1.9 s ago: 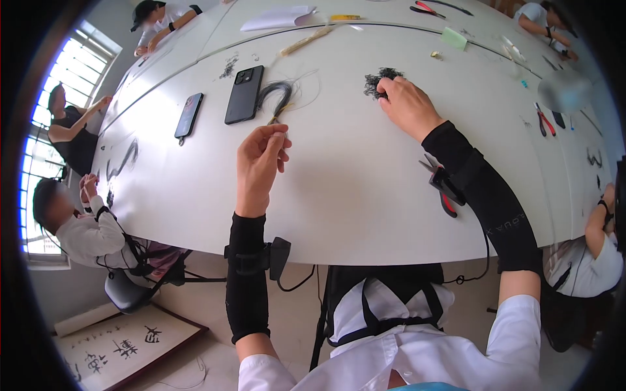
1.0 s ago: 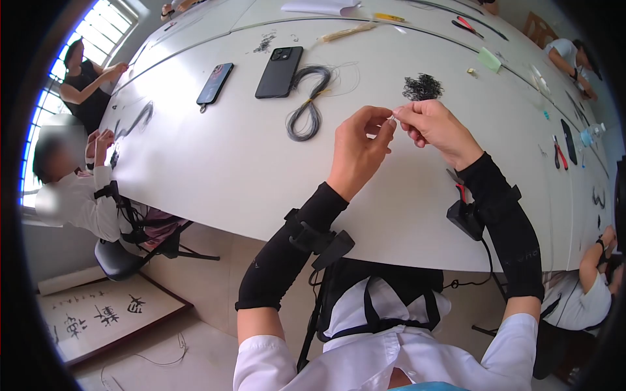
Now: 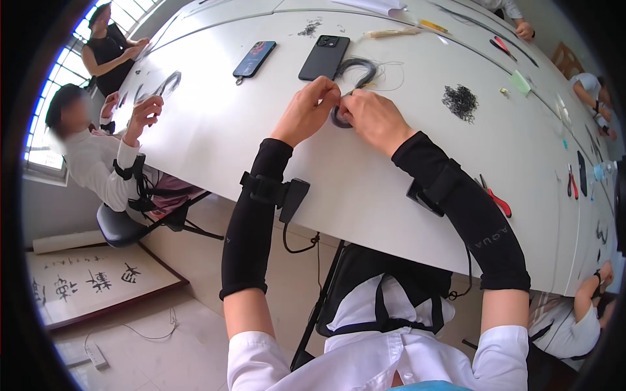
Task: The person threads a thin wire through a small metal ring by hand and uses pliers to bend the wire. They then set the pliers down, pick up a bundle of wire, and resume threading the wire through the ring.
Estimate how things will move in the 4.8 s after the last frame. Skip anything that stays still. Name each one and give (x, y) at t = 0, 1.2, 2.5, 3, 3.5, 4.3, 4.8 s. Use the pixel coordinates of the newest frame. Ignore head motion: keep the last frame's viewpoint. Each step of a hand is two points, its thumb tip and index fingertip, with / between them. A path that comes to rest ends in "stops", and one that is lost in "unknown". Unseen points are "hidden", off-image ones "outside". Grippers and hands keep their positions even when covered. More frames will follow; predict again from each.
thin wire strand: hidden hidden (480, 177) (471, 159) (467, 150) (483, 202) (494, 221)
left hand: (335, 94)/(334, 95) (338, 93)/(335, 94) (333, 85)/(335, 88) (448, 131)/(452, 142) (439, 95)/(446, 103) (504, 158)/(498, 162) (492, 136)/(491, 139)
right hand: (348, 112)/(349, 111) (347, 120)/(349, 118) (546, 134)/(531, 134) (530, 100)/(523, 95) (479, 173)/(479, 178) (510, 141)/(497, 145) (508, 144)/(501, 149)

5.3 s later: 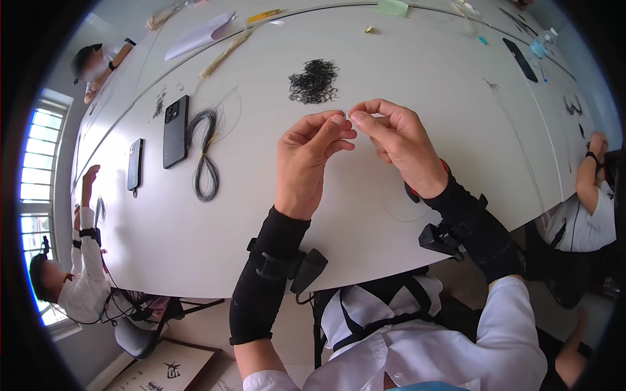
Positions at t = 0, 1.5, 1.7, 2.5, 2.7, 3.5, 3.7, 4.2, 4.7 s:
left hand: (336, 119)/(344, 116) (342, 126)/(351, 118) (347, 126)/(338, 110) (342, 119)/(352, 116) (339, 119)/(349, 116) (342, 119)/(350, 123) (342, 118)/(348, 124) (342, 130)/(343, 139) (353, 147)/(351, 156)
right hand: (357, 116)/(351, 122) (359, 114)/(356, 117) (356, 118)/(352, 122) (359, 111)/(352, 119) (359, 113)/(352, 122) (357, 123)/(353, 135) (355, 127)/(354, 138) (364, 122)/(358, 112) (356, 137)/(354, 139)

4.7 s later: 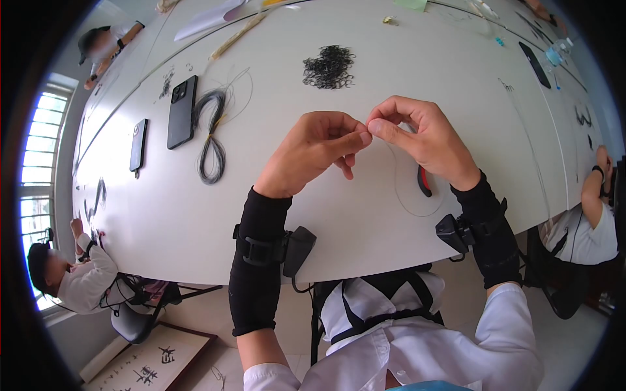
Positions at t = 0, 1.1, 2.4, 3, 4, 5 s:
thin wire strand: (405, 209) (407, 211) (341, 155) (356, 161) (363, 195) (360, 200)
left hand: (371, 135)/(367, 144) (357, 116)/(359, 125) (211, 180)/(215, 181) (353, 151)/(348, 151) (372, 140)/(370, 138) (363, 146)/(360, 141)
right hand: (374, 125)/(371, 127) (366, 149)/(363, 147) (468, 90)/(456, 82) (396, 151)/(383, 145) (386, 127)/(382, 132) (385, 140)/(386, 142)

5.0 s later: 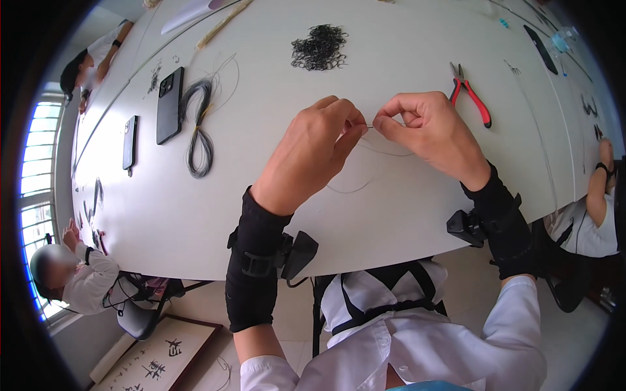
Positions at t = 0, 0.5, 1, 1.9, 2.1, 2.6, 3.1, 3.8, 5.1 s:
small black metal ring (hook): (371, 127) (370, 129) (372, 123) (375, 120) (375, 119) (377, 116) (372, 112) (384, 110) (383, 104)
left hand: (357, 131)/(354, 125) (359, 132)/(360, 127) (362, 130)/(366, 120) (366, 126)/(368, 117) (365, 125)/(365, 118) (366, 123)/(367, 117) (363, 119)/(364, 113) (374, 119)/(372, 110) (373, 112)/(371, 104)
right hand: (382, 124)/(384, 125) (377, 127)/(381, 133) (380, 121)/(378, 129) (382, 119)/(383, 129) (381, 118)/(381, 127) (387, 107)/(383, 114) (384, 111)/(385, 110) (390, 98)/(383, 105) (388, 101)/(388, 103)

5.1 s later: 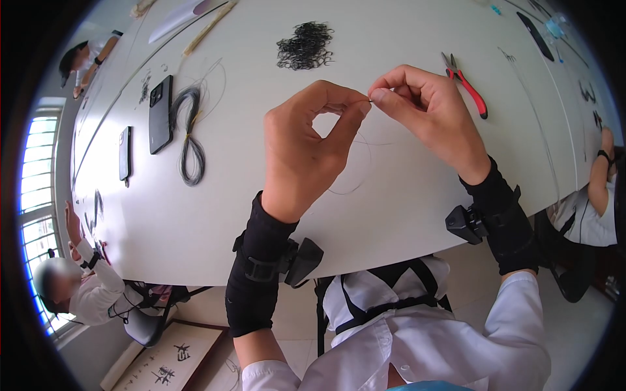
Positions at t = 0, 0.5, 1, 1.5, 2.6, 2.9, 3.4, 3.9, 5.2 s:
thin wire strand: (352, 191) (353, 191) (355, 191) (356, 194) (362, 196) (358, 197) (353, 199) (352, 199) (365, 199)
small black metal ring (hook): (370, 101) (369, 98) (367, 95) (376, 108) (385, 111) (373, 98) (371, 95) (369, 91) (365, 104)
left hand: (359, 110)/(357, 101) (356, 104)/(353, 102) (357, 106)/(353, 99) (365, 113)/(363, 108) (371, 117)/(369, 110) (361, 107)/(358, 98) (356, 101)/(350, 92) (359, 103)/(356, 94) (359, 111)/(357, 108)
right hand: (376, 97)/(376, 99) (375, 102)/(379, 98) (374, 103)/(373, 102) (380, 99)/(379, 97) (381, 92)/(380, 101) (380, 102)/(377, 108) (377, 96)/(362, 101) (379, 89)/(370, 100) (375, 101)/(378, 98)

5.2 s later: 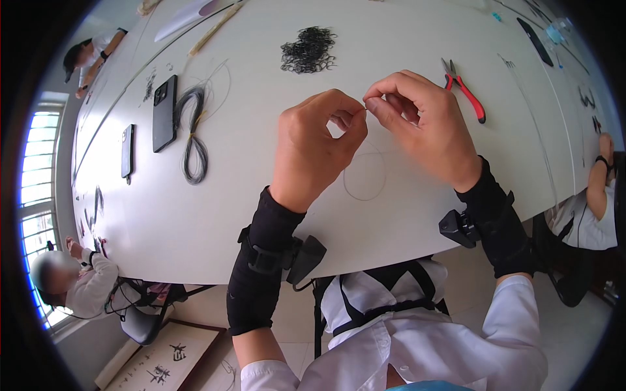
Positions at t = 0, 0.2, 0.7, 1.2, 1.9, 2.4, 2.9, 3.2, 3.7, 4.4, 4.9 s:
thin wire strand: (364, 199) (366, 209) (368, 208) (373, 215) (383, 220) (387, 213) (387, 232) (390, 231) (414, 219) (416, 220) (422, 212)
small black metal ring (hook): (366, 108) (377, 116) (361, 107) (364, 103) (373, 114) (364, 110) (368, 107) (364, 100) (356, 89) (361, 97) (362, 102)
left hand: (360, 114)/(357, 112) (367, 122)/(366, 119) (354, 115)/(351, 113) (354, 112)/(351, 110) (364, 121)/(361, 119) (358, 120)/(356, 118) (361, 114)/(359, 110) (358, 104)/(354, 100) (349, 95)/(347, 91) (348, 95)/(355, 95) (340, 93)/(349, 99)
right hand: (375, 105)/(378, 102) (373, 99)/(372, 102) (370, 113)/(373, 115) (372, 109)/(372, 113) (374, 103)/(370, 107) (374, 111)/(376, 109) (378, 107)/(371, 121) (380, 96)/(356, 93) (367, 95)/(355, 111) (372, 94)/(366, 111) (371, 99)/(365, 111)

